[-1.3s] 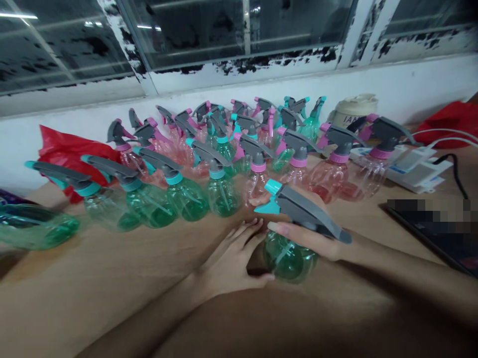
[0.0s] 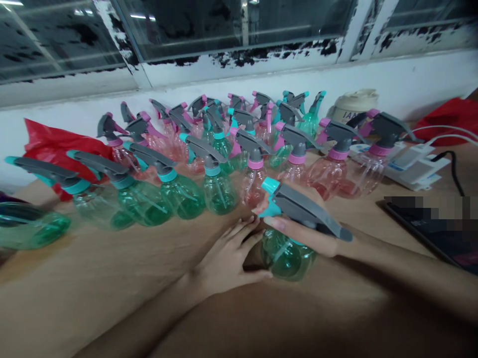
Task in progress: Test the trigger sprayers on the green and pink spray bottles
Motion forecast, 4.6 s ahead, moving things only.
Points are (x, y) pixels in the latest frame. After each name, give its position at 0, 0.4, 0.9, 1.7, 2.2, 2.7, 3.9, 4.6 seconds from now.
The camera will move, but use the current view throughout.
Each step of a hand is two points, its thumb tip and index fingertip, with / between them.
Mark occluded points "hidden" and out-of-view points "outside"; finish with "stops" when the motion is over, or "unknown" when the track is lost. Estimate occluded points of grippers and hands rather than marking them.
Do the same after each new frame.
right hand: (269, 222)/(269, 218) (269, 229)/(257, 210) (270, 228)/(262, 219) (274, 226)/(262, 208) (273, 225)/(261, 211) (274, 217)/(273, 220) (272, 216)/(266, 209) (273, 227)/(263, 208)

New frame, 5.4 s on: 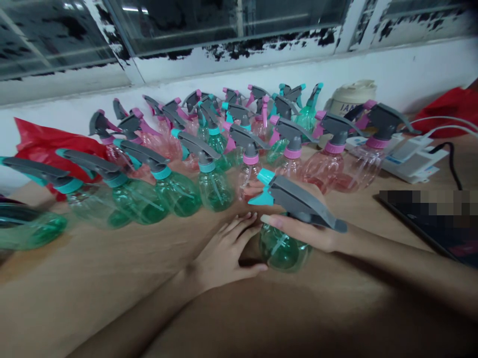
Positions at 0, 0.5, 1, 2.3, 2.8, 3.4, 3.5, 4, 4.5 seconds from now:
green spray bottle with grey and teal trigger: (286, 231) (284, 234) (265, 263) (30, 266) (49, 237) (50, 232) (51, 231) (53, 224) (44, 229)
green spray bottle with grey and teal trigger: (91, 200) (91, 200) (91, 200) (91, 200) (86, 211) (34, 247) (60, 252) (105, 258) (95, 263)
left hand: (266, 269)/(263, 223) (266, 272)/(263, 224) (278, 296)/(252, 237) (36, 282)/outside (52, 255)/(17, 239) (54, 247)/(20, 235) (55, 245)/(20, 233) (55, 241)/(23, 228) (44, 245)/(5, 234)
right hand: (266, 223)/(252, 201) (265, 224)/(250, 199) (236, 249)/(223, 226) outside (3, 179)/(51, 177) outside outside/(17, 209) (17, 239)/(67, 222) outside/(47, 215)

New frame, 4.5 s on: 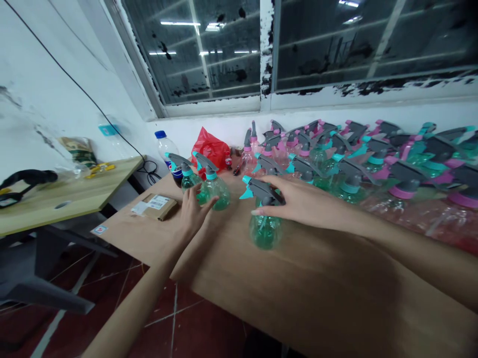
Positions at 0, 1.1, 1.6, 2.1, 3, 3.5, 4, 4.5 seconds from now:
green spray bottle with grey and teal trigger: (265, 221) (365, 258) (451, 278) (459, 264) (460, 267) (464, 270) (465, 265) (459, 264)
left hand: (216, 198)/(203, 184) (402, 296)/(362, 254) (444, 310)/(425, 272) (393, 292)/(390, 257) (395, 294)/(392, 260) (397, 293)/(394, 261) (397, 292)/(392, 258) (397, 292)/(387, 258)
right hand: (256, 211)/(256, 181) (410, 270)/(382, 219) outside/(462, 244) (464, 241)/(432, 212) (460, 239)/(437, 226) (468, 240)/(449, 234) (470, 241)/(442, 216) (465, 241)/(442, 220)

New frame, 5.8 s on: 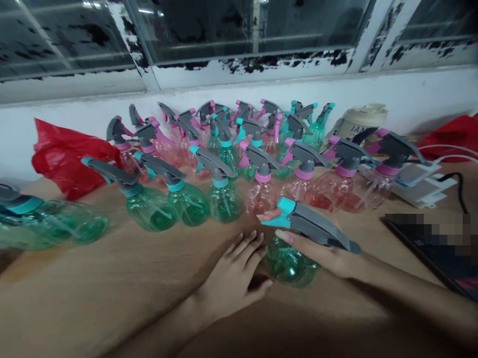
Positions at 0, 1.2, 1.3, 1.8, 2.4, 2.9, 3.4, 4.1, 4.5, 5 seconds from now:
green spray bottle with grey and teal trigger: (294, 250) (292, 245) (292, 246) (293, 249) (293, 246) (293, 245) (295, 243) (295, 241) (298, 241) (301, 258)
right hand: (280, 235)/(265, 222) (279, 238)/(265, 219) (278, 240)/(265, 220) (279, 234)/(276, 234) (280, 235)/(267, 220) (279, 235)/(269, 223) (280, 237)/(271, 224) (281, 238)/(266, 219) (282, 236)/(276, 231) (281, 239)/(269, 217)

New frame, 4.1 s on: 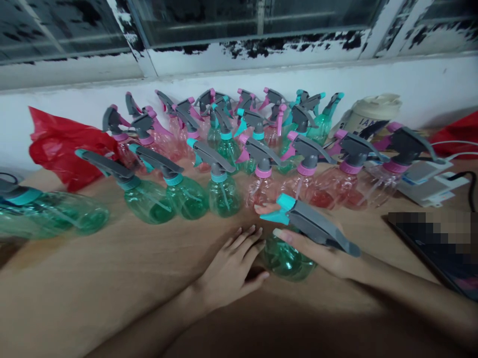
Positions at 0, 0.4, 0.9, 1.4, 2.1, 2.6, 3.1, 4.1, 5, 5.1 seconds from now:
green spray bottle with grey and teal trigger: (291, 245) (291, 246) (293, 245) (240, 270) (112, 267) (111, 215) (104, 210) (104, 203) stops
green spray bottle with grey and teal trigger: (144, 196) (144, 196) (144, 196) (144, 196) (144, 196) (143, 206) (136, 218) (267, 277) (278, 262) (279, 259)
left hand: (266, 274)/(265, 244) (267, 276)/(265, 244) (267, 285)/(268, 237) (250, 325)/(232, 255) (87, 299)/(77, 270) (93, 229)/(80, 214) (89, 225)/(64, 207) (273, 328)/(255, 261) (252, 259)/(253, 236) (252, 259)/(253, 235)
right hand: (277, 236)/(263, 216) (279, 233)/(273, 228) (278, 237)/(266, 214) (205, 284)/(205, 243) (32, 335)/(53, 262) (87, 184)/(118, 169) (78, 186)/(111, 186) (239, 306)/(225, 264) (268, 246)/(254, 235) (268, 242)/(254, 229)

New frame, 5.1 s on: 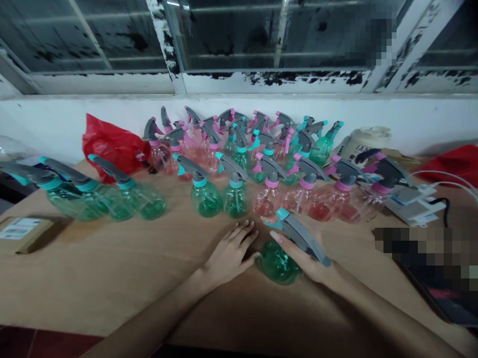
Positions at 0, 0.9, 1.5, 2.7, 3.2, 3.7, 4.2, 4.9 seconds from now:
right hand: (275, 235)/(266, 224) (269, 233)/(263, 219) (270, 233)/(261, 215) (270, 231)/(264, 220) (273, 229)/(265, 215) (272, 232)/(269, 225) (270, 232)/(264, 219) (272, 228)/(266, 220)

